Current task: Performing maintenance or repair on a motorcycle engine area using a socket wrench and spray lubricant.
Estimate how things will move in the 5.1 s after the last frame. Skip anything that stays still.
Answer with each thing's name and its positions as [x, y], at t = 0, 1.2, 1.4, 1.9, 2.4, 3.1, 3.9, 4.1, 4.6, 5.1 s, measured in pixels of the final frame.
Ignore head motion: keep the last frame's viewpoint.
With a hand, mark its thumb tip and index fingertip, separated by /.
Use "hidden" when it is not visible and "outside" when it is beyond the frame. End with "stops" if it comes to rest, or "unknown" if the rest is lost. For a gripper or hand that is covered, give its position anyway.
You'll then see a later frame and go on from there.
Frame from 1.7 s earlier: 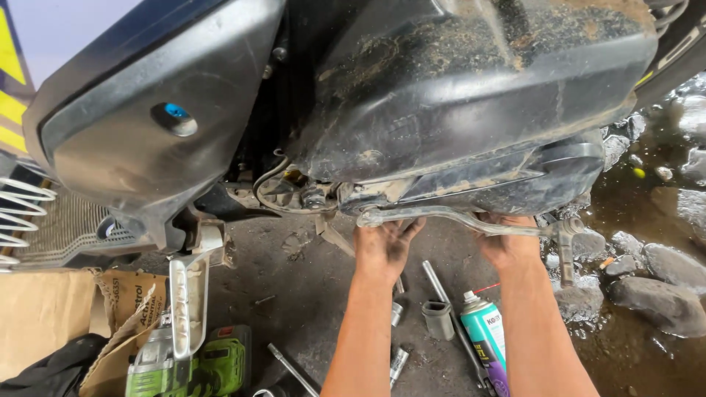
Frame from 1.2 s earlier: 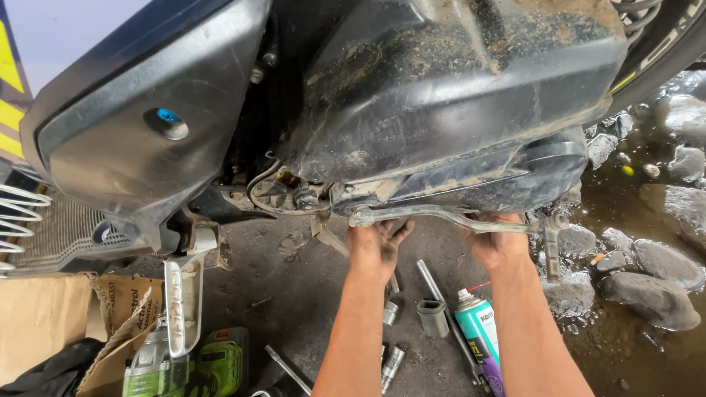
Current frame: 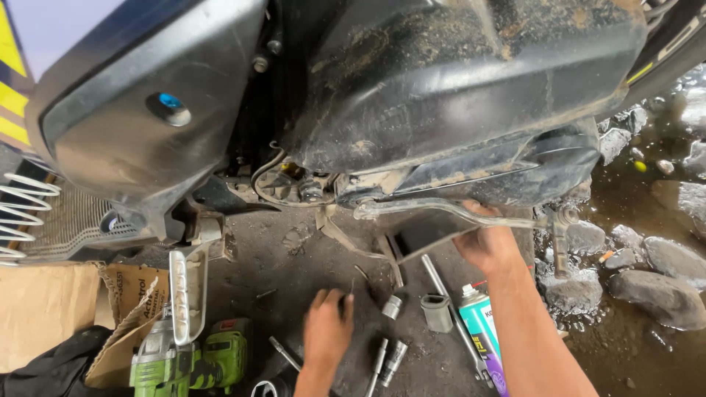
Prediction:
dusty dark plastic cover: [421, 235] [380, 289] stops
left hand: [351, 295]/[346, 293] [370, 201]/[358, 194] [373, 203]/[361, 196] [389, 205]/[376, 196] [406, 200]/[392, 191] [415, 192]/[402, 183] [386, 200]/[375, 191] [387, 204]/[376, 193] [415, 194]/[403, 182] [426, 188]/[414, 174]
right hand: [462, 202]/[463, 203] [444, 248]/[445, 234] [429, 218]/[430, 214] [455, 206]/[450, 222] [453, 207]/[463, 206] [465, 207]/[466, 207] [471, 196]/[476, 192] [453, 200]/[461, 202] [471, 213]/[476, 223] [465, 209]/[480, 214]

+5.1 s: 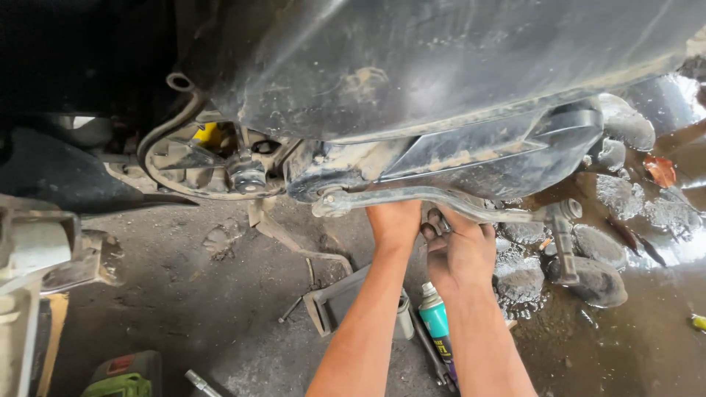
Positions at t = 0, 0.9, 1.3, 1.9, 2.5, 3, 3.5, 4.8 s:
left hand: [387, 175]/[373, 157] [384, 167]/[372, 147] [394, 164]/[384, 143] [376, 176]/[369, 153] [352, 200]/[348, 180] [373, 187]/[355, 172] [345, 175]/[333, 167] [270, 179]/[276, 173]
right hand: [436, 200]/[452, 206] [417, 186]/[436, 188] [420, 186]/[436, 188] [416, 176]/[426, 179] [424, 170]/[429, 171] [425, 162]/[424, 162] [416, 156]/[411, 154] [426, 168]/[432, 173]

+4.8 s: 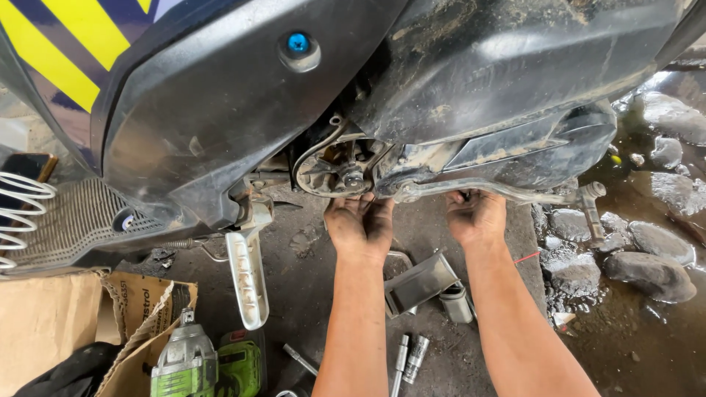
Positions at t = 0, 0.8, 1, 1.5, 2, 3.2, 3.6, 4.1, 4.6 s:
dusty dark plastic cover: [420, 283] [420, 283] [420, 283] [420, 283] [420, 283] [420, 283] [388, 288] [415, 274] [421, 258]
long thin metal bolt: hidden hidden hidden hidden [353, 303] [340, 317] [335, 302] [363, 286] [380, 262]
left hand: [350, 186]/[354, 182] [365, 196]/[339, 182] [363, 190]/[341, 186] [387, 315]/[384, 278] [350, 312]/[347, 295] [342, 322]/[349, 323] [339, 311]/[343, 312] [371, 298]/[371, 295] [385, 265]/[377, 243]
right hand: [473, 172]/[479, 176] [465, 185]/[475, 179] [468, 182]/[474, 176] [467, 180]/[470, 178] [466, 169]/[464, 173] [441, 206]/[441, 208] [400, 303]/[401, 290] [430, 263]/[420, 252] [438, 271]/[439, 270]

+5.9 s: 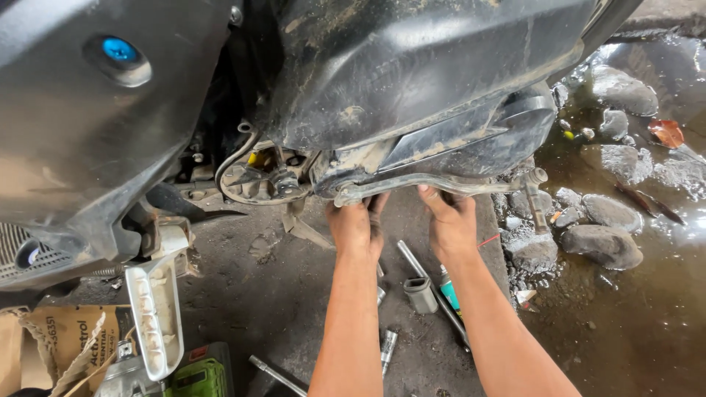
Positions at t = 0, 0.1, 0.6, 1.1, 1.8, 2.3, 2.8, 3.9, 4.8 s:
left hand: [360, 176]/[354, 173] [362, 177]/[357, 176] [360, 181]/[346, 177] [357, 189]/[345, 179] [361, 198]/[359, 194] [354, 189]/[331, 170] [349, 187]/[331, 176] [357, 189]/[339, 174] [354, 193]/[333, 192]
right hand: [415, 176]/[428, 177] [417, 179]/[432, 174] [432, 187]/[441, 183] [420, 190]/[439, 182] [463, 177]/[454, 172] [440, 173]/[433, 171] [439, 165]/[432, 167] [435, 171]/[432, 170] [442, 172]/[442, 169]

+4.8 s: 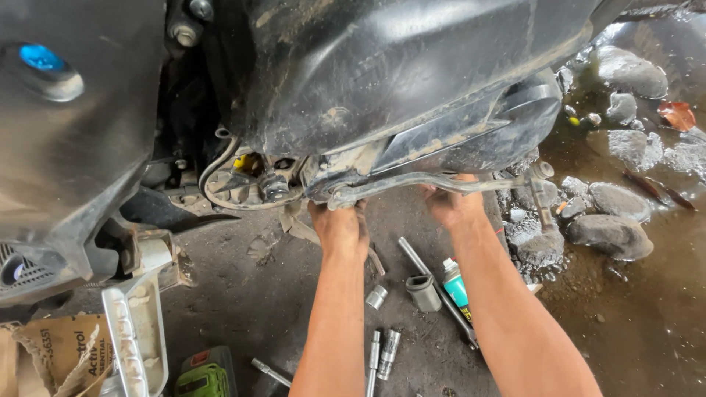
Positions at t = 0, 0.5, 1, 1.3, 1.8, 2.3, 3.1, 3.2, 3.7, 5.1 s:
dusty dark plastic cover: hidden hidden hidden [355, 211] [357, 211] [380, 200] [398, 192] [402, 191] hidden hidden
left hand: [352, 192]/[330, 191] [344, 183]/[328, 175] [344, 184]/[327, 178] [348, 190]/[338, 183] [359, 196]/[347, 200] [360, 203]/[346, 203] [386, 205]/[355, 209] [390, 199]/[359, 207] [387, 187]/[367, 175] [373, 202]/[354, 187]
right hand: [442, 166]/[443, 163] [445, 163]/[446, 161] [440, 169]/[446, 163] [434, 166]/[442, 162] [437, 171]/[441, 163] [438, 166]/[444, 161] [447, 167]/[450, 166] [450, 165]/[450, 166] [455, 157]/[451, 156] [445, 158]/[443, 159]

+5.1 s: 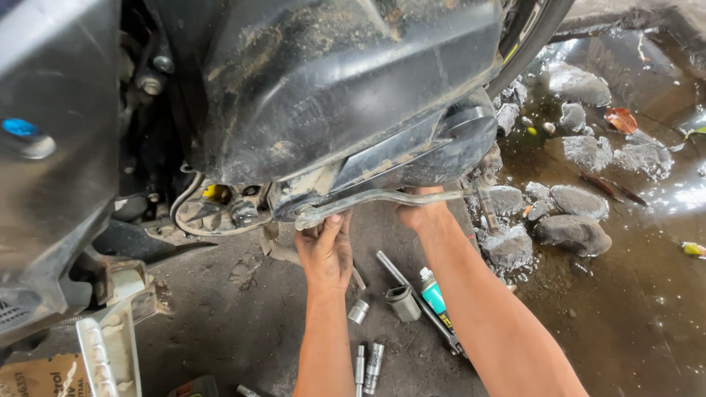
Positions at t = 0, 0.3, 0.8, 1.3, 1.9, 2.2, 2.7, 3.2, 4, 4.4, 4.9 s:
left hand: [343, 213]/[323, 200] [340, 218]/[326, 204] [330, 220]/[316, 209] [338, 219]/[320, 228] [348, 205]/[327, 192] [350, 199]/[325, 185] [350, 197]/[326, 183] [350, 198]/[327, 185] [349, 205]/[326, 195] [342, 205]/[323, 195] [324, 206]/[315, 197]
right hand: [412, 168]/[411, 170] [404, 174]/[404, 174] [405, 175]/[405, 174] [397, 166]/[398, 164] [405, 172]/[408, 168] [394, 168]/[394, 160] [402, 169]/[400, 163] [408, 170]/[406, 166] [417, 188]/[418, 172] [410, 182]/[409, 173] [406, 170]/[403, 169]

